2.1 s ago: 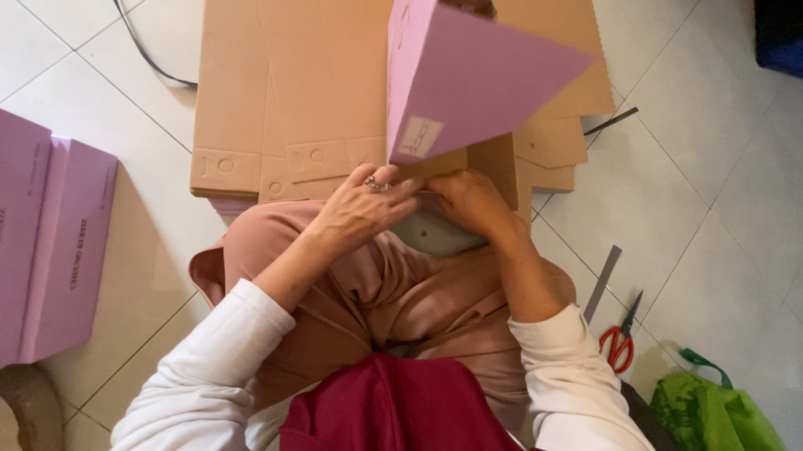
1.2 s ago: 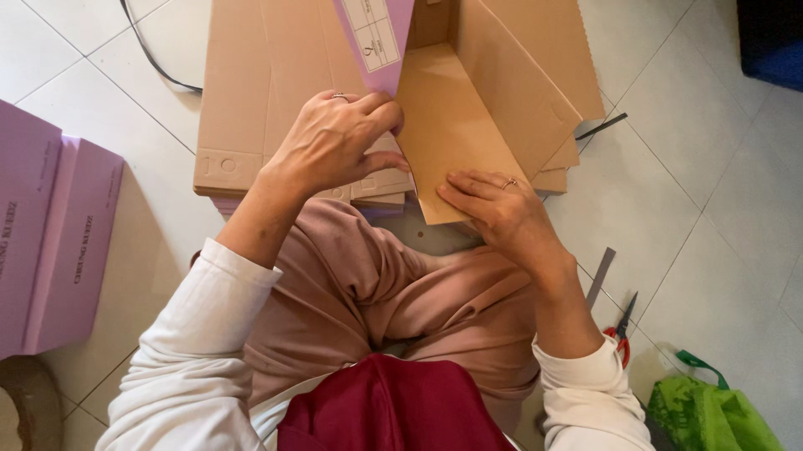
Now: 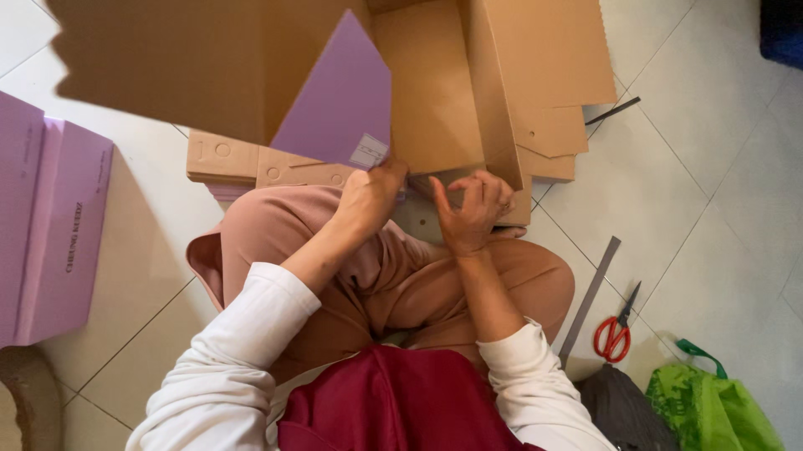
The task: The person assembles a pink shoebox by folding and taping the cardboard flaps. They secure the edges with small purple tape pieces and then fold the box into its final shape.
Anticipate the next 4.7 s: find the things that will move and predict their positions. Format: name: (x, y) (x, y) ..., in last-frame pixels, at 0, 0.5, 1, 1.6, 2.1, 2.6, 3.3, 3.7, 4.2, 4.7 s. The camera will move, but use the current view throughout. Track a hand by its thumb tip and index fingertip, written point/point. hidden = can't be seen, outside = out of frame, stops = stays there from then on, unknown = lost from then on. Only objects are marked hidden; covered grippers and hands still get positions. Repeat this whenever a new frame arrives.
pink cardboard shoebox with open lid: (383, 81) (419, 94) (422, 92) (408, 88) (413, 88) (406, 94) (439, 109) (424, 98) (403, 96) (385, 95)
left hand: (395, 179)/(398, 176) (417, 188)/(416, 188) (412, 169)/(407, 168) (411, 159)/(407, 151) (417, 161)/(412, 153) (423, 166)/(418, 157) (418, 176)/(413, 173) (405, 161)/(402, 154) (411, 144)/(411, 133) (401, 146)/(401, 136)
right hand: (436, 180)/(457, 187) (442, 178)/(430, 184) (430, 180)/(426, 184) (425, 175)/(422, 179) (422, 177)/(418, 181) (426, 179)/(421, 187) (429, 176)/(424, 194) (405, 173)/(408, 194) (394, 158)/(394, 172) (392, 162)/(395, 174)

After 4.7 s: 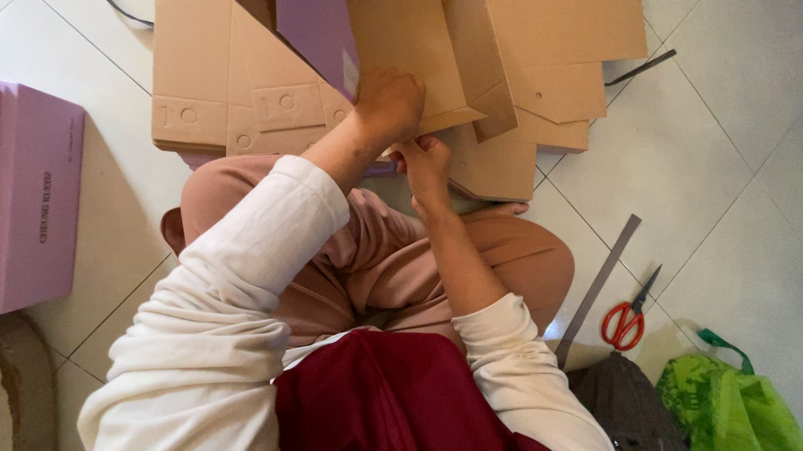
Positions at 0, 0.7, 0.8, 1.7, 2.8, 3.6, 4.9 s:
pink cardboard shoebox with open lid: (389, 56) (390, 60) (386, 59) (388, 61) (445, 64) (423, 52) (503, 112)
left hand: (407, 114)/(408, 103) (403, 121)/(408, 108) (402, 118)/(405, 109) (411, 125)/(412, 113) (418, 154)/(413, 130) (398, 155)/(392, 136) (387, 178)/(386, 175)
right hand: (396, 131)/(399, 144) (402, 140)/(400, 144) (398, 138)/(399, 145) (402, 142)/(404, 151) (417, 137)/(412, 136) (401, 140)/(386, 118) (408, 168)/(402, 168)

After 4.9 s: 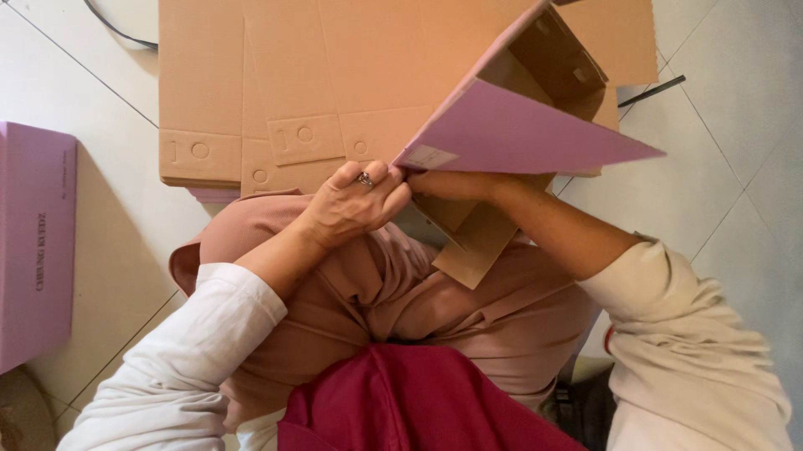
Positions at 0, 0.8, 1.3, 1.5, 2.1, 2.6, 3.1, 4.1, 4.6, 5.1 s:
pink cardboard shoebox with open lid: (508, 125) (521, 110) (485, 101) (486, 94) (392, 54) (391, 56) (371, 55) (351, 55) (393, 53) (380, 38)
left hand: (392, 193)/(391, 189) (396, 197)/(396, 193) (390, 175)/(391, 171) (393, 176)/(398, 168) (344, 131)/(349, 113) (399, 150)/(401, 149) (394, 149)/(398, 149) (415, 153)/(424, 140) (429, 153)/(436, 141) (413, 149)/(422, 138)
right hand: (409, 178)/(402, 177) (418, 189)/(411, 181) (423, 195)/(424, 170) (410, 188)/(419, 178) (468, 202)/(460, 181) (459, 179)/(471, 166) (476, 146)/(492, 149) (453, 163)/(454, 107) (451, 156)/(458, 151) (437, 150)/(445, 123)

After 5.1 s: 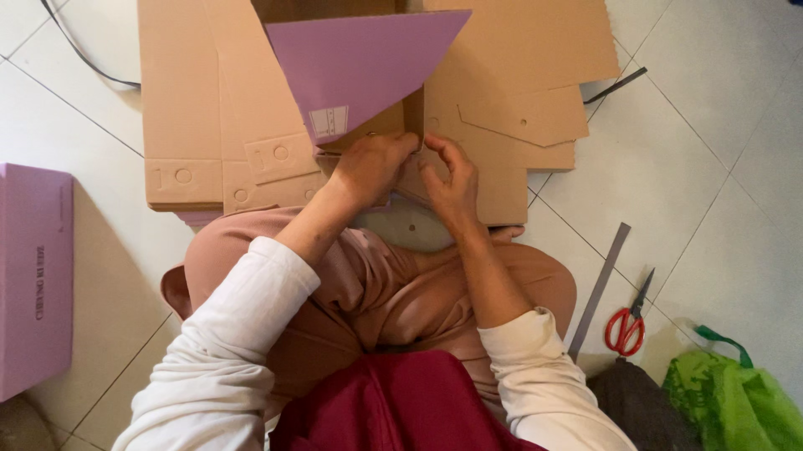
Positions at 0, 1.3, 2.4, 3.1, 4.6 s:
pink cardboard shoebox with open lid: (358, 63) (355, 63) (297, 87) (299, 86) (267, 98)
left hand: (399, 163)/(407, 152) (387, 171)/(393, 163) (396, 172)/(386, 167) (399, 165)/(387, 164) (399, 181)/(390, 165)
right hand: (423, 162)/(428, 136) (386, 164)/(412, 134) (392, 169)/(399, 165) (389, 176)/(383, 182) (405, 188)/(409, 192)

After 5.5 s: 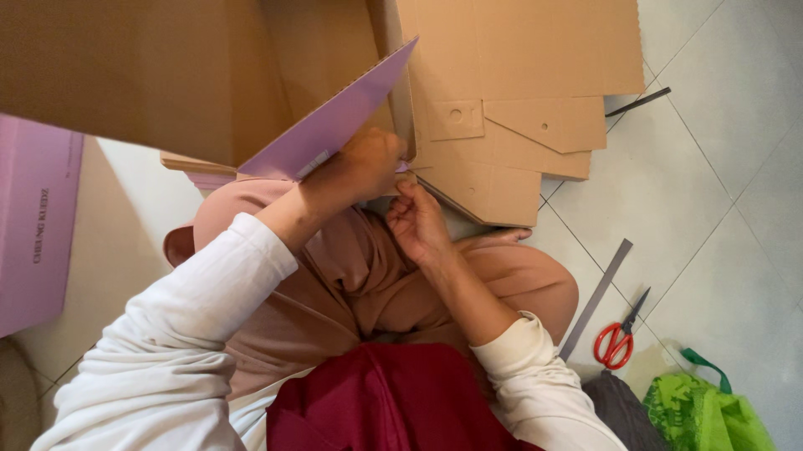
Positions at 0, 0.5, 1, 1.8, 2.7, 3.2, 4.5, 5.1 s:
pink cardboard shoebox with open lid: (291, 78) (283, 87) (280, 92) (285, 101) (285, 99) (290, 100) (332, 99) (401, 103)
left hand: (403, 174)/(401, 160) (398, 175)/(387, 168) (395, 179)/(398, 167) (407, 169)/(395, 164) (408, 167)/(400, 165) (410, 173)/(408, 170) (409, 207)/(410, 200) (393, 212)/(392, 211)
right hand: (405, 181)/(407, 187) (401, 186)/(404, 195) (400, 184)/(405, 189) (411, 181)/(407, 190) (411, 181)/(413, 185) (416, 188)/(416, 193) (441, 169)/(446, 165) (412, 211)/(412, 204)

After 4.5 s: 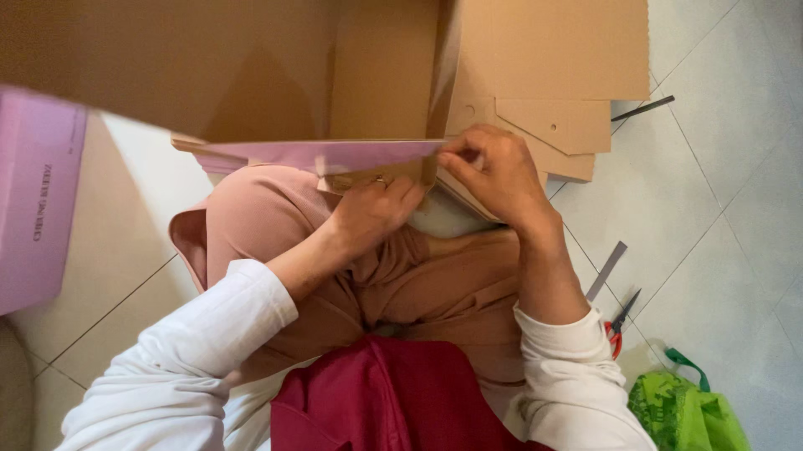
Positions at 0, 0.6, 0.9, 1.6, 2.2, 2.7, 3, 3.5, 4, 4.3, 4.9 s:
pink cardboard shoebox with open lid: (339, 88) (408, 95) (422, 92) (477, 95) (476, 94) (493, 99) (505, 100) (504, 111) (506, 115) (506, 112) (505, 107)
left hand: (410, 200)/(412, 194) (395, 204)/(394, 204) (391, 211)/(395, 204) (392, 196)/(391, 201) (394, 187)/(397, 190) (398, 186)/(402, 187) (400, 187)/(405, 189) (402, 201)/(400, 193) (400, 197)/(401, 183) stops
right hand: (445, 164)/(449, 161) (413, 205)/(413, 197) (409, 209)/(412, 204) (412, 208)/(411, 199) (415, 194)/(413, 190) (421, 197)/(415, 192) (416, 196)/(416, 192) (418, 215)/(412, 197) (416, 210)/(408, 190) (419, 206)/(409, 189) (412, 186)/(411, 186)

